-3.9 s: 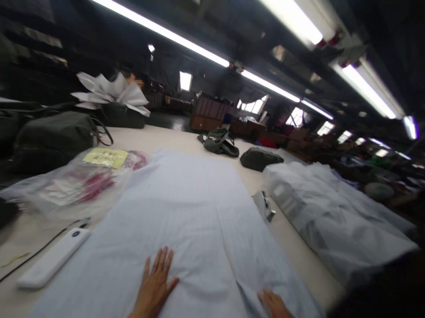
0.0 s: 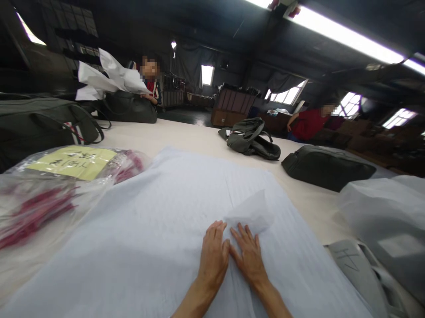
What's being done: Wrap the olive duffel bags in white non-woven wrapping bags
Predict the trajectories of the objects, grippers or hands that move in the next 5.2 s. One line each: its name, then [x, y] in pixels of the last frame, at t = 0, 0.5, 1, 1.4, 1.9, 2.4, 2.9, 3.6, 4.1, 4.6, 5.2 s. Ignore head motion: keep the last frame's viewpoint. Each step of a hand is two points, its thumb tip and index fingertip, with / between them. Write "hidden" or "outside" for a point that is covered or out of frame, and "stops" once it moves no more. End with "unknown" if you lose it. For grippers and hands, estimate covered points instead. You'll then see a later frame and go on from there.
white non-woven wrapping bag: [206, 243] [202, 232] [200, 229] [204, 231] [205, 232] [206, 232] [204, 230] [204, 230] [206, 231] [205, 231] [202, 231]
left hand: [220, 240]/[223, 222] [221, 244]/[222, 222] [227, 250]/[223, 222] [228, 264]/[229, 243] unknown
right hand: [231, 243]/[233, 229] [243, 223]/[240, 214] [230, 201]/[226, 190] [244, 229]/[240, 219] unknown

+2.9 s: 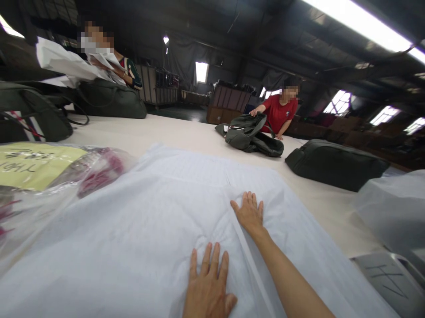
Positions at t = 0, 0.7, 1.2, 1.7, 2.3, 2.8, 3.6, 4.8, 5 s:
white non-woven wrapping bag: [203, 247] [202, 248] [205, 250] [204, 251] [200, 250] [196, 241] [205, 233] [204, 249] [198, 245]
piece of clear tape: hidden hidden hidden hidden hidden hidden hidden [262, 229] [216, 195]
left hand: [227, 291]/[228, 254] [215, 292]/[221, 266] [219, 279]/[220, 272] [248, 316]/[246, 262] [250, 304]/[239, 259] [240, 296]/[239, 260] [236, 288]/[235, 258] [250, 305]/[240, 260] [251, 307]/[239, 259]
right hand: [234, 202]/[246, 193] [229, 209]/[235, 194] [227, 211]/[225, 201] [224, 212]/[225, 199] [221, 210]/[226, 197] [316, 224]/[311, 216] outside [271, 230]/[267, 228] [220, 199]/[219, 199]

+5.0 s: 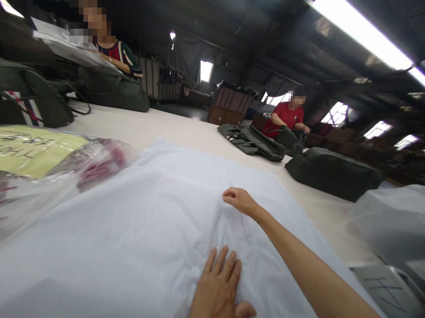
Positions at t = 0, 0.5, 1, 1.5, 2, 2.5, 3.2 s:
white non-woven wrapping bag: [199, 246] [193, 244] [195, 245] [192, 247] [196, 260] outside outside
left hand: [254, 313]/[241, 263] [253, 308]/[241, 263] [256, 309]/[242, 262] [255, 314]/[243, 262] [243, 288]/[242, 251] outside/[227, 279] outside
right hand: [224, 200]/[223, 199] [219, 198]/[218, 192] unknown

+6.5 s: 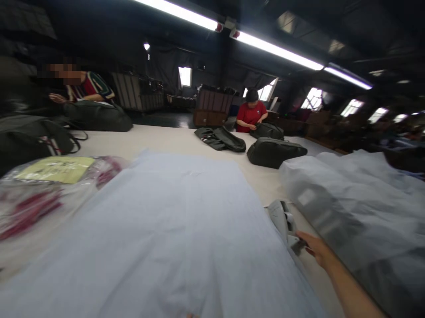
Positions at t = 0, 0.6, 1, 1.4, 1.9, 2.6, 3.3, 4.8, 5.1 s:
white non-woven wrapping bag: hidden [176, 276] [168, 292] [163, 296] [157, 287] [136, 309] [136, 309] [174, 268] [160, 285]
piece of clear tape: hidden hidden hidden [149, 277] [158, 247] [118, 300] outside [168, 239] [158, 236]
right hand: [296, 228]/[296, 233] [308, 250]/[311, 248] unknown

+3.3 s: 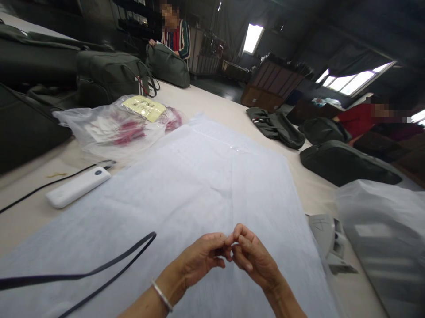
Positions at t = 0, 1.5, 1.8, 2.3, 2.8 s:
white non-woven wrapping bag: [206, 230] [212, 216] [206, 221] [204, 219] [197, 237]
piece of clear tape: [232, 243] [225, 195] [237, 185] stops
left hand: [229, 240]/[232, 250] [220, 190]/[216, 185] [204, 210]/[208, 193] [202, 194]/[202, 178] [191, 303]/[209, 267]
right hand: [240, 237]/[237, 241] [229, 198]/[234, 195] [240, 216]/[245, 204] [222, 211]/[229, 198] [248, 289]/[251, 262]

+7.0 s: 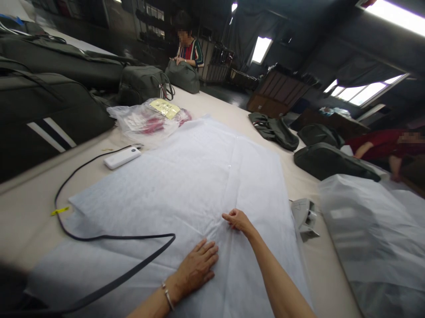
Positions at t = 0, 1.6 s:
piece of clear tape: [224, 219] [225, 185]
left hand: [211, 273]/[219, 259] [204, 264]/[223, 258]
right hand: [223, 214]/[228, 216] [227, 255]/[227, 236]

